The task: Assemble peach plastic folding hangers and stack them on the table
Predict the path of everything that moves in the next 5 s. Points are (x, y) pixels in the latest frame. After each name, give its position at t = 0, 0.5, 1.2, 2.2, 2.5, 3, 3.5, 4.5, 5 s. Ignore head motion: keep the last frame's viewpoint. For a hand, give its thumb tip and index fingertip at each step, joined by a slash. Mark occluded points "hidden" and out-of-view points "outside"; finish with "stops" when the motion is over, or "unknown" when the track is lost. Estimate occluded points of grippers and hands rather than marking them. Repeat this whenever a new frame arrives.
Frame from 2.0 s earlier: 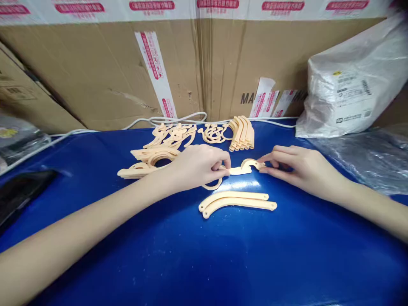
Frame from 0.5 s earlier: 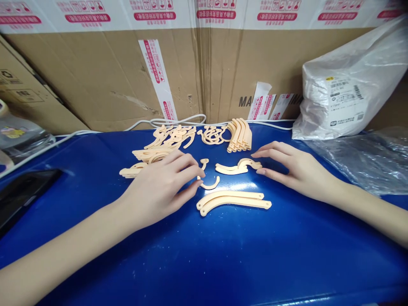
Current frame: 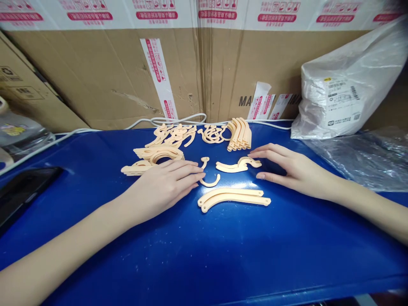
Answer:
peach plastic hanger hook: (201, 178) (203, 176) (207, 174) (217, 189) (237, 169) (263, 142) (251, 150) (245, 155) (242, 158)
long peach hanger arm: (235, 198) (235, 198) (235, 198) (235, 198) (235, 198) (235, 198) (235, 199) (199, 197) (186, 191)
left hand: (197, 183)/(204, 177) (196, 180)/(205, 178) (202, 183)/(210, 182) (219, 202)/(233, 208) (204, 192)/(220, 192) (213, 214)/(207, 207) (213, 215)/(204, 212) (193, 162)/(197, 169) (201, 191)/(188, 203)
right hand: (259, 176)/(247, 161) (259, 175)/(245, 162) (257, 173)/(245, 167) (239, 194)/(242, 187) (247, 182)/(249, 184) (257, 162)/(251, 164) (241, 164)/(236, 171) (240, 169)/(238, 165) (238, 175)/(237, 167)

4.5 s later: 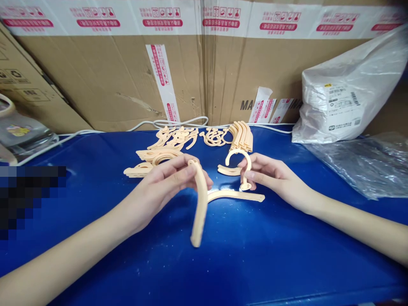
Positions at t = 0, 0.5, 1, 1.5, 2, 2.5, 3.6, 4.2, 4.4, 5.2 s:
peach plastic hanger hook: (248, 160) (246, 163) (243, 165) (242, 166) (244, 164) (247, 160) (246, 161) (241, 165) (241, 166) (241, 168)
long peach hanger arm: (201, 201) (188, 195) (202, 208) (205, 202) (207, 191) (214, 189) (220, 194) (218, 197) (217, 199) (217, 200)
long peach hanger arm: (234, 195) (234, 195) (237, 203) (242, 210) stops
left hand: (198, 167)/(202, 174) (206, 195)/(192, 207) (210, 213)/(203, 219) (205, 209)/(201, 216) (214, 194)/(209, 200) (220, 195)/(214, 198) (219, 200)/(221, 197) (209, 198)/(222, 195) (208, 199)/(221, 197) (209, 200)/(220, 201)
right hand: (244, 174)/(241, 170) (241, 180)/(240, 171) (238, 180)/(236, 174) (237, 182)/(238, 179) (239, 179)/(239, 173) (243, 174)/(242, 168) (241, 176)/(238, 168) (239, 177)/(233, 159) (238, 179)/(232, 160) (237, 181)/(234, 165)

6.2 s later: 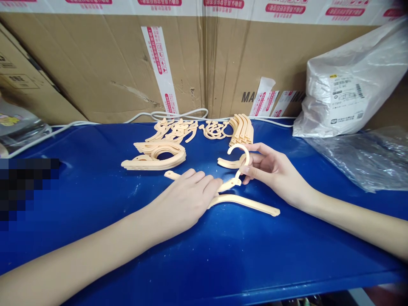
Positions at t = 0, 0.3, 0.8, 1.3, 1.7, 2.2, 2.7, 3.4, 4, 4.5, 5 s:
peach plastic hanger hook: (247, 154) (247, 155) (249, 153) (215, 119) (217, 138) (226, 143) (232, 147) (228, 146) (229, 153) (227, 152) (227, 149)
long peach hanger arm: (219, 188) (220, 188) (221, 184) (207, 171) (200, 182) (201, 191) (201, 192) (201, 194) (197, 193) (195, 198) (195, 199)
long peach hanger arm: (244, 201) (244, 201) (244, 201) (241, 195) (249, 174) (248, 174) (247, 172) (244, 174) (243, 179) (240, 180) (240, 183)
left hand: (210, 189)/(219, 186) (210, 187)/(221, 182) (211, 186)/(220, 181) (216, 172)/(223, 166) (221, 153)/(224, 168) (228, 161)/(233, 167) (236, 165)/(238, 172) (231, 171)/(236, 171) (232, 163)/(237, 170) (230, 170)/(235, 173) (228, 171)/(234, 171)
right hand: (240, 168)/(239, 153) (239, 167)/(239, 153) (241, 168)/(243, 152) (239, 197)/(238, 192) (258, 170)/(247, 172) (247, 177)/(239, 170) (247, 170)/(249, 170) (247, 177)/(245, 174) (245, 182)/(236, 172) (242, 182)/(234, 173) (243, 187)/(232, 179)

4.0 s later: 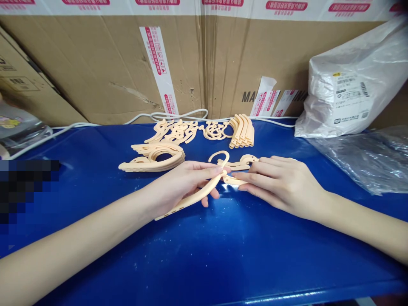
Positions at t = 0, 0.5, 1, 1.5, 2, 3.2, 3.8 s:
peach plastic hanger hook: (227, 156) (224, 156) (224, 153) (227, 151) (228, 153) (235, 162) (234, 160)
long peach hanger arm: (193, 199) (191, 204) (191, 206) (193, 202) (195, 201) (203, 204) (205, 203)
long peach hanger arm: (242, 183) (239, 184) (238, 187) (239, 186) (241, 184) (252, 189) (243, 164)
left hand: (230, 168)/(235, 174) (227, 175)/(233, 178) (226, 175)/(232, 176) (226, 175)/(233, 177) (226, 175)/(233, 177) (230, 184)/(233, 198) (230, 185)/(230, 199)
right hand: (243, 187)/(235, 177) (240, 187)/(232, 177) (241, 192)/(230, 184) (242, 192)/(236, 189) (244, 191)/(235, 187) (241, 198)/(240, 188) (244, 185)/(234, 169)

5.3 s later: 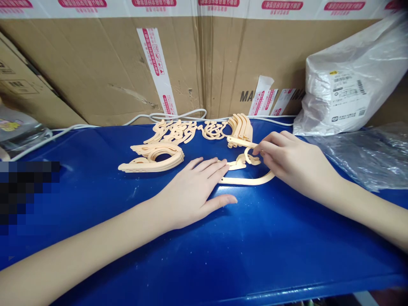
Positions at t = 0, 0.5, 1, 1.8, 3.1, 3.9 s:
long peach hanger arm: (250, 182) (254, 177) (254, 177) (242, 172) (239, 184) (239, 190)
long peach hanger arm: (250, 144) (251, 151) (250, 156) (253, 147) (253, 146) (252, 150)
short notched peach hanger piece: (238, 164) (214, 168) (210, 171) (209, 176) (212, 176) (218, 190)
short notched peach hanger piece: (237, 162) (213, 164) (208, 166) (203, 169) stops
left hand: (236, 199)/(231, 167) (222, 181)/(203, 179) (217, 177)/(198, 177) (212, 176)/(210, 175) (217, 177)/(210, 183) (230, 195)/(214, 191)
right hand: (264, 154)/(258, 157) (266, 153)/(261, 158) (263, 154)/(261, 158) (243, 177)/(247, 175) (243, 187)/(236, 180) (242, 194)/(234, 183)

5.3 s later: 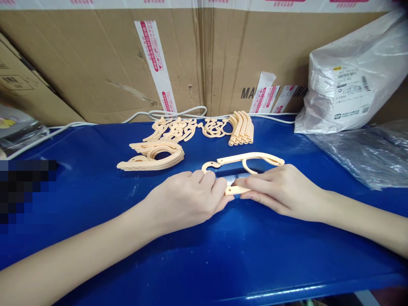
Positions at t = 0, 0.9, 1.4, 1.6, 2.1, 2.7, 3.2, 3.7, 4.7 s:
peach plastic hanger hook: (244, 162) (246, 161) (246, 159) (246, 159) (245, 158) (239, 163) (244, 152) (240, 149) (243, 148)
long peach hanger arm: (243, 190) (245, 189) (246, 188) (246, 188) (245, 187) (243, 198) (256, 189) (255, 193) (253, 186)
long peach hanger arm: (251, 156) (253, 154) (253, 152) (253, 153) (252, 151) (246, 158) (250, 147) (246, 143) (248, 141)
short notched peach hanger piece: (223, 193) (223, 193) (223, 192) (223, 192) (222, 193) (208, 192) (195, 191) (190, 192) (226, 158)
left hand: (230, 193)/(208, 195) (231, 192)/(211, 190) (233, 197)/(212, 192) (233, 200)/(210, 193) (233, 202)/(210, 196) (241, 213)/(214, 204) (235, 199)/(216, 197) (235, 207)/(217, 202) (216, 185)/(231, 185)
right hand: (246, 195)/(233, 188) (248, 193)/(233, 184) (249, 191)/(235, 183) (250, 191)/(234, 183) (247, 191)/(234, 183) (249, 206)/(237, 194) (263, 150)/(256, 156) (257, 153)/(251, 159) (259, 153)/(250, 153)

